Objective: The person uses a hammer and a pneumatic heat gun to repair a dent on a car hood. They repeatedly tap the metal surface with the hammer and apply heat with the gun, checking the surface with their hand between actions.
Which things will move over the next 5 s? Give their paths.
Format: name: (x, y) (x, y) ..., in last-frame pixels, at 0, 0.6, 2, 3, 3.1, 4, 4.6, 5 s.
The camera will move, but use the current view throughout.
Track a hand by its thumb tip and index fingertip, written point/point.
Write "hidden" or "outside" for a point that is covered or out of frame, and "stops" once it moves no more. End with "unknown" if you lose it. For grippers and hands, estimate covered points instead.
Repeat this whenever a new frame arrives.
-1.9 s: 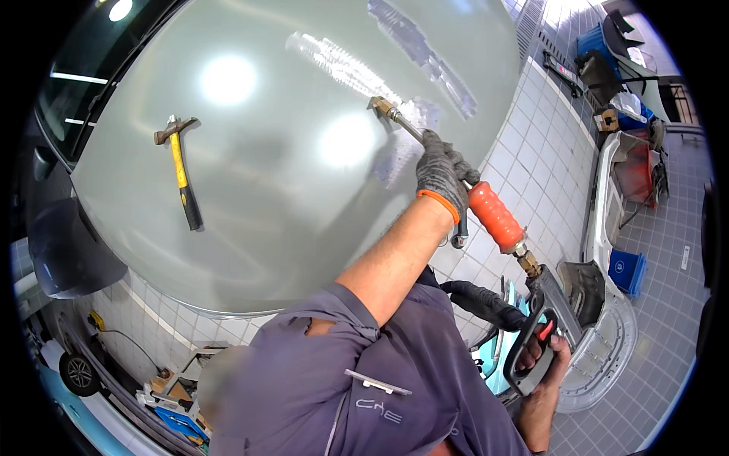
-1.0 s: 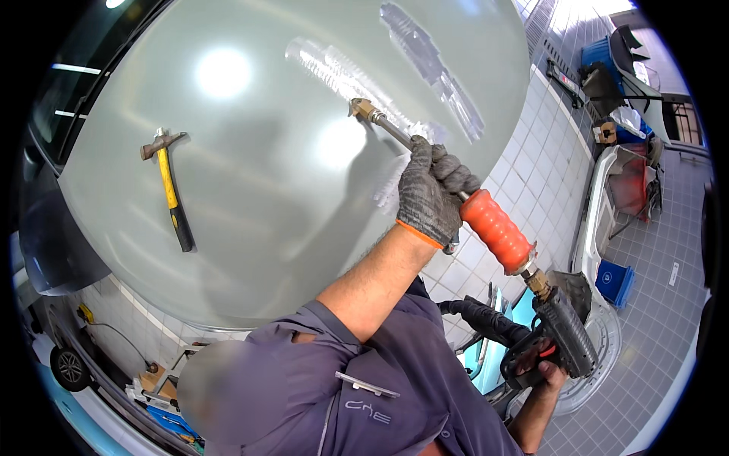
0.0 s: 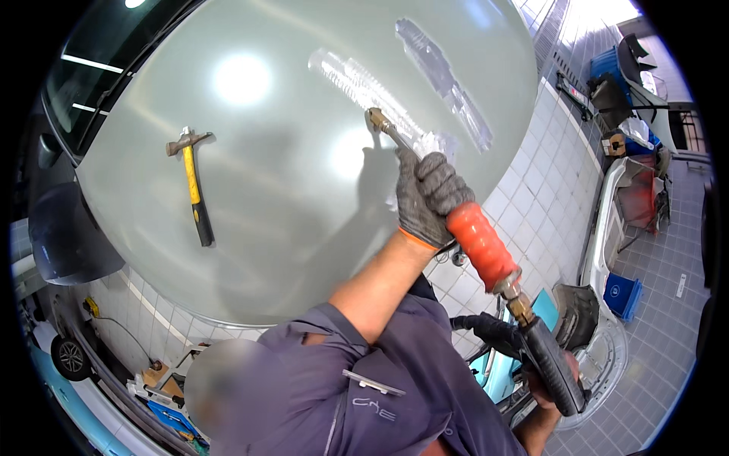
dent puller gun with orange slide weight: (482, 246) (505, 207) (475, 196) (481, 151) (476, 148) (450, 164) (470, 156) (466, 153)
left hand: (414, 141)/(427, 177) (412, 114)/(427, 144) (394, 111)/(420, 131) (410, 75)/(428, 92) (424, 80)/(441, 94) (362, 82)/(377, 107) (364, 85)/(390, 105) (374, 81)/(409, 96)
right hand: (531, 369)/(543, 355) (564, 351)/(561, 328) (540, 342)/(524, 324) (560, 307)/(555, 279) (558, 306)/(554, 279) (519, 321)/(526, 296) (552, 311)/(545, 284) (554, 308)/(550, 280)

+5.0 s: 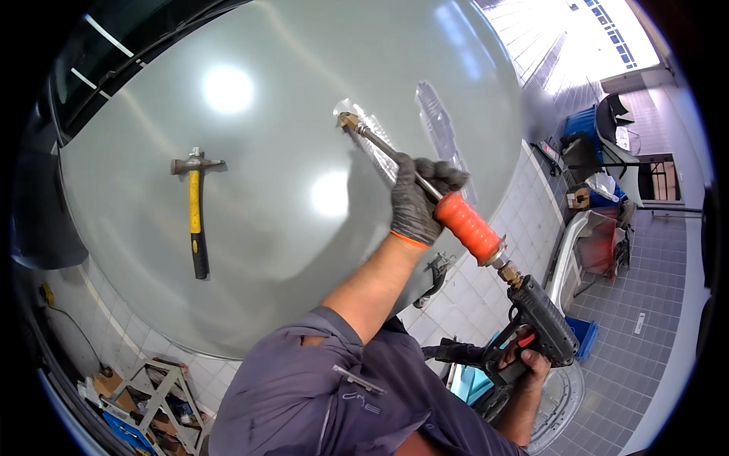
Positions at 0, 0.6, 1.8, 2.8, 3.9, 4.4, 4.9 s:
dent puller gun with orange slide weight: (468, 228) (450, 229) (345, 410) (273, 403) (264, 379) (265, 377) (261, 371)
left hand: (399, 148)/(428, 169) (380, 144)/(389, 171) (398, 368)/(400, 362) (287, 366)/(290, 358) (270, 346)/(274, 340) (266, 341)/(271, 335) (265, 341)/(270, 335)
right hand: (524, 354)/(520, 331) (503, 358)/(493, 340) (438, 367)/(423, 377) (355, 164)/(405, 144) (318, 148)/(368, 123) (291, 164)/(329, 118) (287, 167)/(310, 117)

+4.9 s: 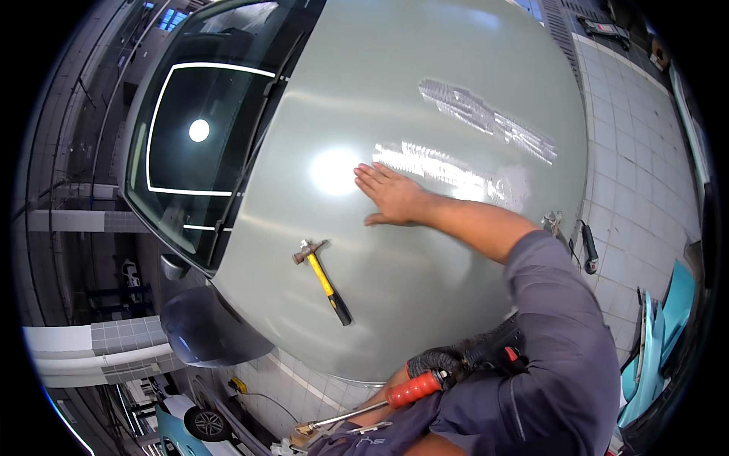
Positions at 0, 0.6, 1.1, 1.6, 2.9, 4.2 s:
dent puller gun with orange slide weight: (415, 389) (412, 386) (413, 400) (421, 409) (585, 301) (699, 194)
left hand: (414, 362)/(421, 356) (414, 361)/(421, 355) (420, 375)/(427, 368) (440, 382)/(447, 374) (583, 311)/(596, 302) (512, 139)/(488, 108)
right hand: (370, 220)/(363, 176) (394, 179)/(388, 132) (436, 193)/(449, 146) (438, 225)/(467, 185) (579, 368)/(571, 347) (686, 290)/(684, 295)

